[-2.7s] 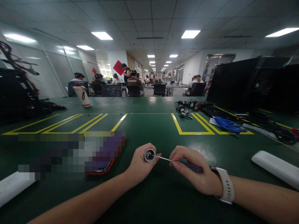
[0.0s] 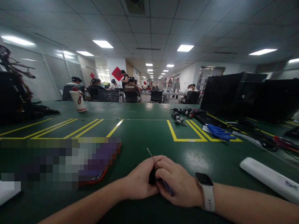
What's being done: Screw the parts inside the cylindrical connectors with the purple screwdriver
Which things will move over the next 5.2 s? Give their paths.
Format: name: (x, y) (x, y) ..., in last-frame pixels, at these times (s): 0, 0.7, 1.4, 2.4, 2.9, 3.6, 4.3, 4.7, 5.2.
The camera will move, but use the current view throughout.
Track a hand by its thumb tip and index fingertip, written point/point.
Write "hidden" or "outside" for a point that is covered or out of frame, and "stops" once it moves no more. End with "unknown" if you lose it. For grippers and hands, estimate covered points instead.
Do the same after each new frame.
purple screwdriver: (161, 174) (185, 134) hidden hidden hidden (169, 126) (146, 140) (157, 133) (161, 156)
black cylindrical connector with metal rim: (153, 176) (183, 133) hidden hidden hidden hidden (190, 132) stops
black cylindrical connector with metal rim: (180, 122) (180, 122) hidden hidden (177, 126) (164, 130) (140, 151) (140, 153) (139, 157)
left hand: (159, 187)/(170, 161) (158, 175)/(162, 157) (159, 176)/(165, 160) (161, 175)/(166, 159) (161, 175)/(167, 160) (158, 166)/(161, 154) (145, 158)/(147, 149) (146, 158)/(147, 149) (149, 159)/(146, 158)
right hand: (161, 185)/(156, 183) (184, 135)/(183, 134) (174, 121)/(175, 118) unknown

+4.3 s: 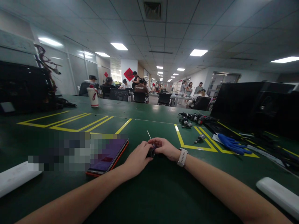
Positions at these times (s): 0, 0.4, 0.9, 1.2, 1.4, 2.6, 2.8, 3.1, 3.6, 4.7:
purple screwdriver: (154, 141) (166, 135) (169, 160) (169, 164) (169, 159) stops
black cylindrical connector with metal rim: (151, 152) (149, 154) (148, 157) stops
left hand: (151, 159)/(154, 150) (153, 160)/(154, 151) (155, 161)/(153, 160) stops
right hand: (155, 153)/(150, 143) (164, 136)/(163, 135) (163, 155)/(162, 162) (162, 160)/(161, 166) (164, 156)/(161, 162) (164, 157)/(161, 162) (163, 157)/(160, 163) (163, 157)/(160, 162) (164, 156)/(161, 160) (165, 157)/(162, 162)

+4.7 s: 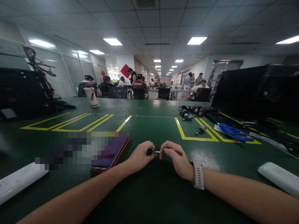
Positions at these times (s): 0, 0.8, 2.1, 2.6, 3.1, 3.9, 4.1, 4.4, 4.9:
purple screwdriver: (168, 152) (168, 153) (168, 156) (168, 152) (168, 156) (167, 151) (168, 155) (165, 163) (158, 165)
right hand: (164, 149)/(161, 155) (165, 150)/(162, 155) (164, 152)/(162, 160) (165, 149)/(164, 157) (163, 153)/(162, 160) (165, 147)/(161, 152) (164, 151)/(162, 158) (161, 162)/(158, 166) (157, 173)/(153, 170)

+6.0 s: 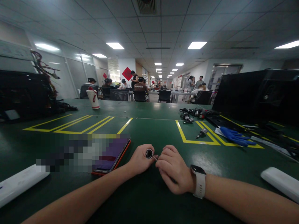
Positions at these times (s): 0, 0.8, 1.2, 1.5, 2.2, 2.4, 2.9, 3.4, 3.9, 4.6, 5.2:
purple screwdriver: (164, 167) (169, 163) (168, 165) (167, 162) (159, 154) (159, 154) (176, 136) (168, 146) (171, 159) (179, 155) (164, 159)
black cylindrical connector with metal rim: (149, 153) (149, 153) (148, 152) (145, 148) (153, 156) (153, 155) (174, 134) (160, 154) (161, 162) (161, 154) (148, 145)
left hand: (157, 157)/(153, 158) (158, 157)/(153, 158) (157, 153)/(151, 156) (155, 149)/(150, 151) (154, 164)/(163, 147) (155, 163)/(162, 143) (156, 160)/(163, 146) (161, 164)/(164, 146) (160, 172)/(172, 160) (160, 172)/(172, 167) (153, 150)/(151, 140)
right hand: (162, 173)/(158, 172) (165, 161)/(161, 166) (165, 164)/(161, 167) (166, 162)/(161, 164) (157, 164)/(155, 159) (159, 162)/(155, 159) (174, 137)/(172, 135) (163, 151)/(164, 147) (171, 169)/(166, 161) (176, 159)/(170, 156) (163, 186)/(161, 172)

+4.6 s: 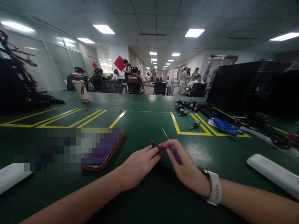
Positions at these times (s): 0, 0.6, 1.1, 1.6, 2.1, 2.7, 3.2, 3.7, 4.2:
purple screwdriver: (172, 147) (157, 152) (175, 145) (174, 145) (173, 146) (168, 152) (165, 158) (164, 160) (164, 161)
black cylindrical connector with metal rim: (154, 147) (141, 139) (147, 145) (148, 147) (147, 146) (148, 147) stops
left hand: (153, 165)/(165, 159) (146, 143)/(144, 133) (150, 150)/(150, 138) (149, 152)/(151, 140) (151, 151)/(151, 139) (151, 151)/(151, 140) stops
right hand: (169, 151)/(163, 149) (156, 179)/(154, 165) (168, 145)/(163, 145) (167, 142)/(170, 152) (168, 138)/(170, 149) (163, 152)/(158, 154) (160, 161)/(154, 159) (159, 163)/(154, 161) (159, 164)/(154, 161)

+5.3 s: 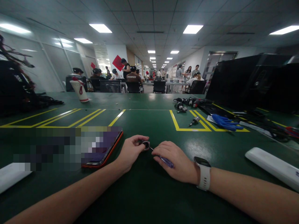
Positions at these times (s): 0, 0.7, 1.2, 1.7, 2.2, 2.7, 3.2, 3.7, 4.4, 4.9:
purple screwdriver: (161, 157) (172, 151) (173, 147) (172, 143) (163, 153) (162, 154) (162, 155) stops
right hand: (156, 160)/(151, 158) (165, 149)/(164, 157) (163, 144)/(166, 155) (166, 135)/(169, 147) (158, 156)/(153, 155) (157, 157)/(152, 155) (157, 158)/(152, 157) (156, 158)/(151, 157) (156, 158)/(150, 155) (156, 159)/(151, 157)

